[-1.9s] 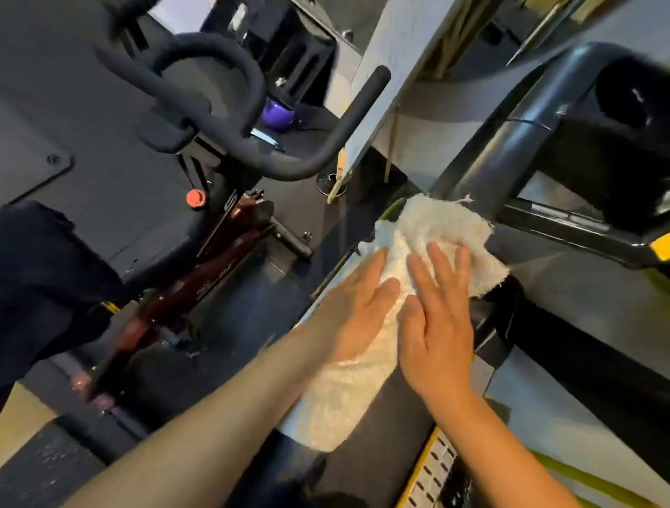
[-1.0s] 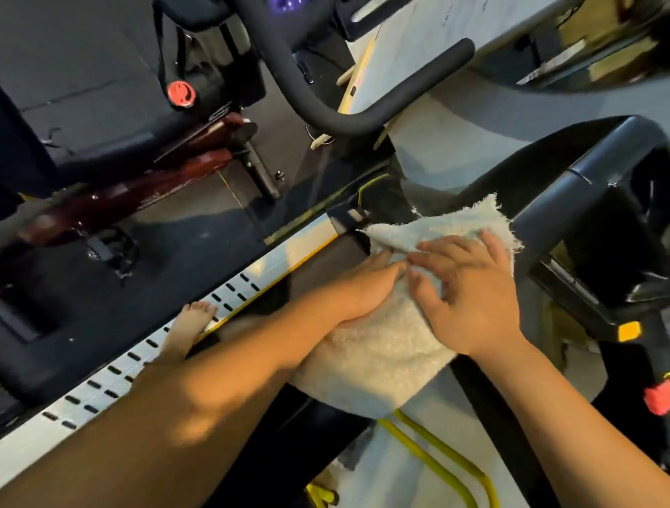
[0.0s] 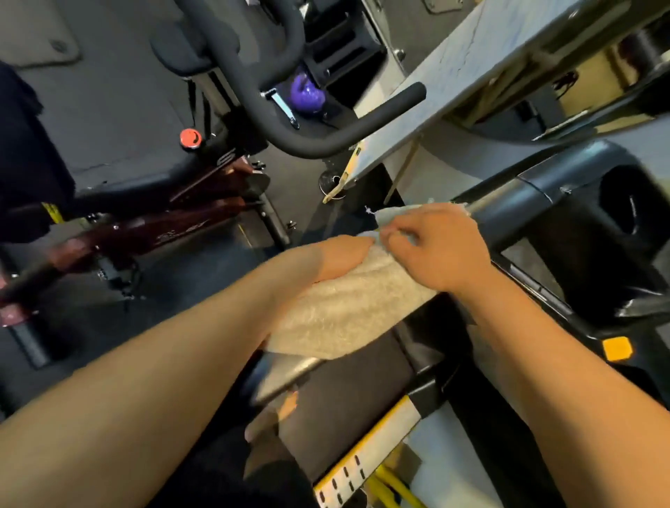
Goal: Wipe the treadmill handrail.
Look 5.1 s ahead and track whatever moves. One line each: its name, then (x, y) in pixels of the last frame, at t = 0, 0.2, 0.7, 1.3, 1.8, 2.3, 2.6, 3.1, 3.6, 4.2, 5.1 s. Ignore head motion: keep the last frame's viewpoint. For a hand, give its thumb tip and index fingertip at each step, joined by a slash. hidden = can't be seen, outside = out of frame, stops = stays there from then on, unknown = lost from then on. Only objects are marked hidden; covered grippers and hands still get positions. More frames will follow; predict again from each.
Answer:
white towel: (366, 291) (373, 295) (453, 262) (455, 258) (436, 266) (440, 271) (472, 272) (449, 270) (489, 219) (465, 244) (510, 224)
left hand: (372, 246)/(369, 257) (375, 238)/(363, 253) (447, 279)/(474, 222) (433, 288)/(461, 263) (416, 308)/(439, 286) (422, 317)/(450, 274) (454, 305)/(484, 262) (498, 272)/(461, 227) (500, 251)/(471, 183) (496, 194)/(452, 200) (517, 178)/(498, 175)
right hand: (384, 224)/(384, 241) (402, 228)/(403, 243) (413, 283)/(453, 271) (447, 279)/(451, 269) (433, 275)/(432, 268) (401, 294)/(409, 277) (427, 313)/(446, 267) (480, 212)/(490, 181) (497, 202)/(477, 185) (468, 174)/(451, 193) (517, 160)/(500, 167)

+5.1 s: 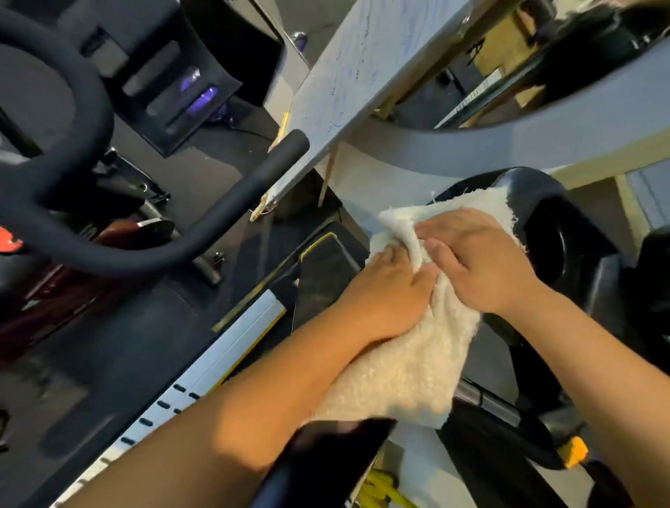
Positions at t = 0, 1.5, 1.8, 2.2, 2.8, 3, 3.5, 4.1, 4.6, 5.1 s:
white towel: (434, 319) (465, 306) (460, 278) (460, 276) (469, 282) (471, 286) (475, 275) (474, 278) (470, 261) (452, 247)
left hand: (432, 265)/(413, 246) (474, 267)/(442, 226) (463, 317)/(442, 249) (462, 310)/(442, 247) (488, 295)/(438, 242) (488, 298)/(451, 250) (492, 262)/(451, 230) (470, 237)/(431, 223) (460, 213)/(434, 214) (453, 201)/(425, 211)
right hand: (430, 238)/(413, 237) (468, 219)/(443, 202) (469, 253)/(451, 222) (472, 254)/(450, 220) (480, 253)/(455, 213) (476, 249)/(456, 209) (478, 224)/(447, 207) (462, 199)/(440, 203) (464, 189)/(447, 194) (455, 185)/(437, 190)

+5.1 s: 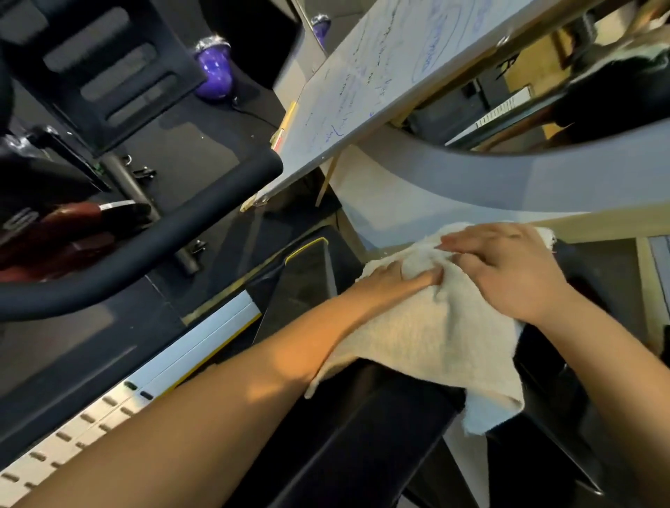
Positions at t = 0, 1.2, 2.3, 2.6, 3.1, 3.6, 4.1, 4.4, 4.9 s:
white towel: (440, 319) (516, 336) (524, 316) (528, 312) (541, 327) (534, 322) (513, 327) (526, 335) (510, 322)
left hand: (449, 270)/(417, 261) (522, 321)/(507, 250) (546, 278)/(563, 233) (570, 288)/(586, 245) (591, 332)/(582, 280) (585, 351)/(568, 275) (524, 380)/(495, 313) (590, 364)/(547, 272) (537, 306)/(530, 238)
right hand: (455, 248)/(434, 243) (532, 269)/(510, 238) (594, 276)/(577, 260) (610, 284)/(587, 271) (598, 313)/(619, 289) (563, 285)/(574, 247) (548, 315)/(518, 262) (556, 288)/(523, 241) (551, 245)/(523, 230)

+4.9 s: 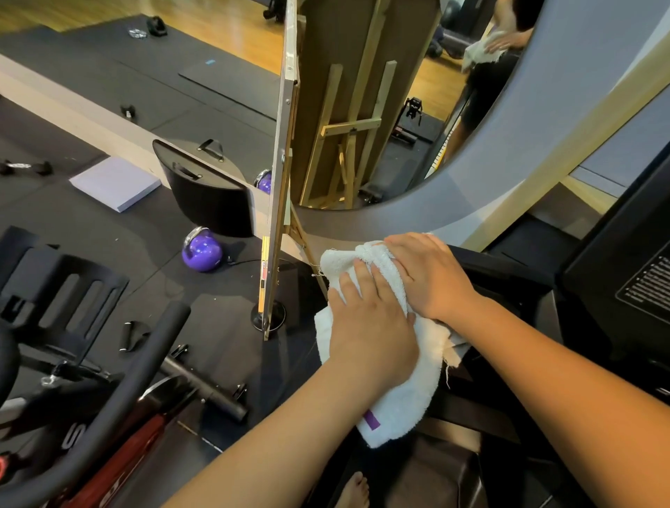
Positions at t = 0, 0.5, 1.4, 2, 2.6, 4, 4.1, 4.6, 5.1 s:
white towel: (403, 330) (409, 313) (413, 305) (425, 313) (443, 306) (448, 303) (443, 303) (421, 293) (378, 299)
left hand: (406, 306)/(368, 260) (412, 289)/(372, 249) (422, 297)/(402, 248) (423, 297)/(415, 251) (418, 278)/(408, 232) (443, 269)/(425, 235) (438, 262)/(414, 236) (409, 285)/(374, 247) (395, 329)/(348, 306)
right hand: (391, 255)/(381, 252) (389, 247)/(382, 248) (431, 241)/(419, 250) (412, 246)/(403, 238) (422, 238)/(425, 247) (455, 235)/(452, 264) (447, 235)/(446, 261) (404, 234)/(408, 253) (327, 272)/(324, 288)

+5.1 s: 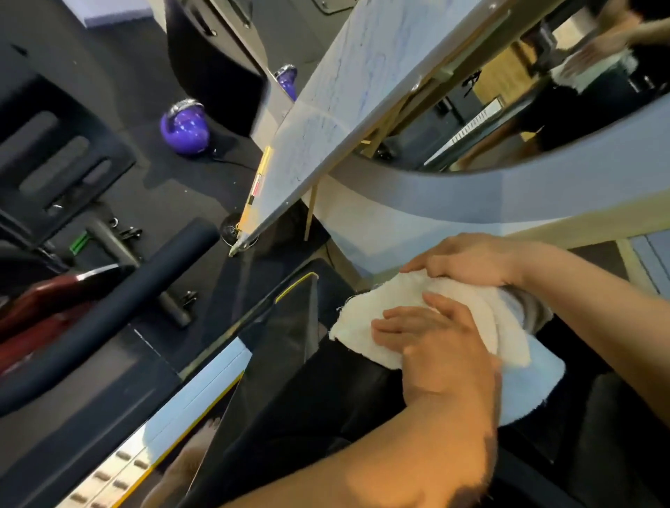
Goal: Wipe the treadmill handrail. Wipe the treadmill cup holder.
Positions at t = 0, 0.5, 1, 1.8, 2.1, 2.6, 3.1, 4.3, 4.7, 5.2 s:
white towel: (466, 319) (440, 334) (456, 369) (441, 381) (443, 385) (461, 388) (483, 371) (543, 369) (525, 382) (530, 394)
left hand: (468, 357)/(411, 303) (444, 308)/(405, 294) (429, 381)/(386, 320) (477, 388)/(448, 331) (474, 406)/(418, 322) (467, 420)/(451, 336) (487, 368)/(489, 296) (549, 376)/(549, 332) (548, 407)/(509, 356) (580, 449)/(520, 393)
right hand: (421, 266)/(396, 275) (395, 280)/(381, 288) (433, 297)/(402, 288) (433, 324)/(403, 300) (433, 330)/(405, 307) (465, 298)/(441, 267) (508, 304)/(493, 267) (582, 395)/(560, 380) (556, 408)/(548, 381) (546, 415)/(545, 367)

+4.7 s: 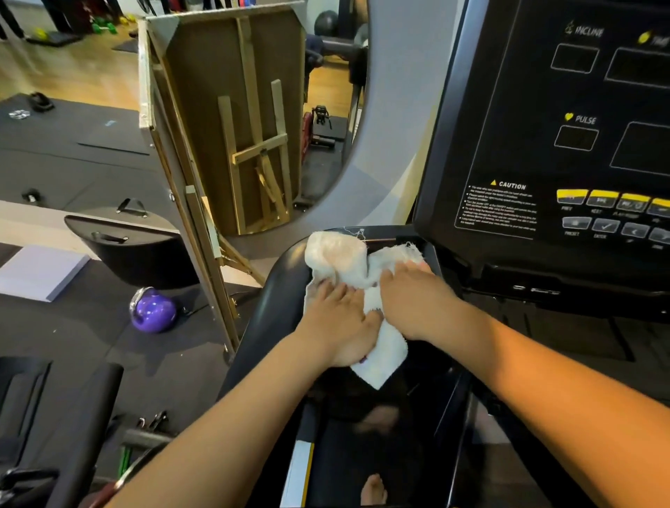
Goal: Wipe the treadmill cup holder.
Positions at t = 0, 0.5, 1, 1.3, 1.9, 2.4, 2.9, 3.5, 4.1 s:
white towel: (368, 299) (374, 304) (360, 324) (362, 319) (368, 281) (361, 287) (348, 285) (352, 296) (349, 298)
left hand: (376, 304)/(362, 289) (384, 315)/(373, 308) (372, 357)/(368, 307) (372, 328)/(349, 286) (391, 299)/(373, 272) (377, 319)/(356, 283) (345, 311)/(327, 270) (320, 306)/(321, 268) (318, 302)/(322, 266)
right hand: (391, 299)/(391, 284) (402, 307)/(391, 276) (400, 329)/(382, 316) (363, 300)/(355, 293) (383, 286)/(373, 289) (368, 318)/(345, 302) (329, 296)/(332, 297) (363, 300)/(352, 306) (361, 308)/(359, 301)

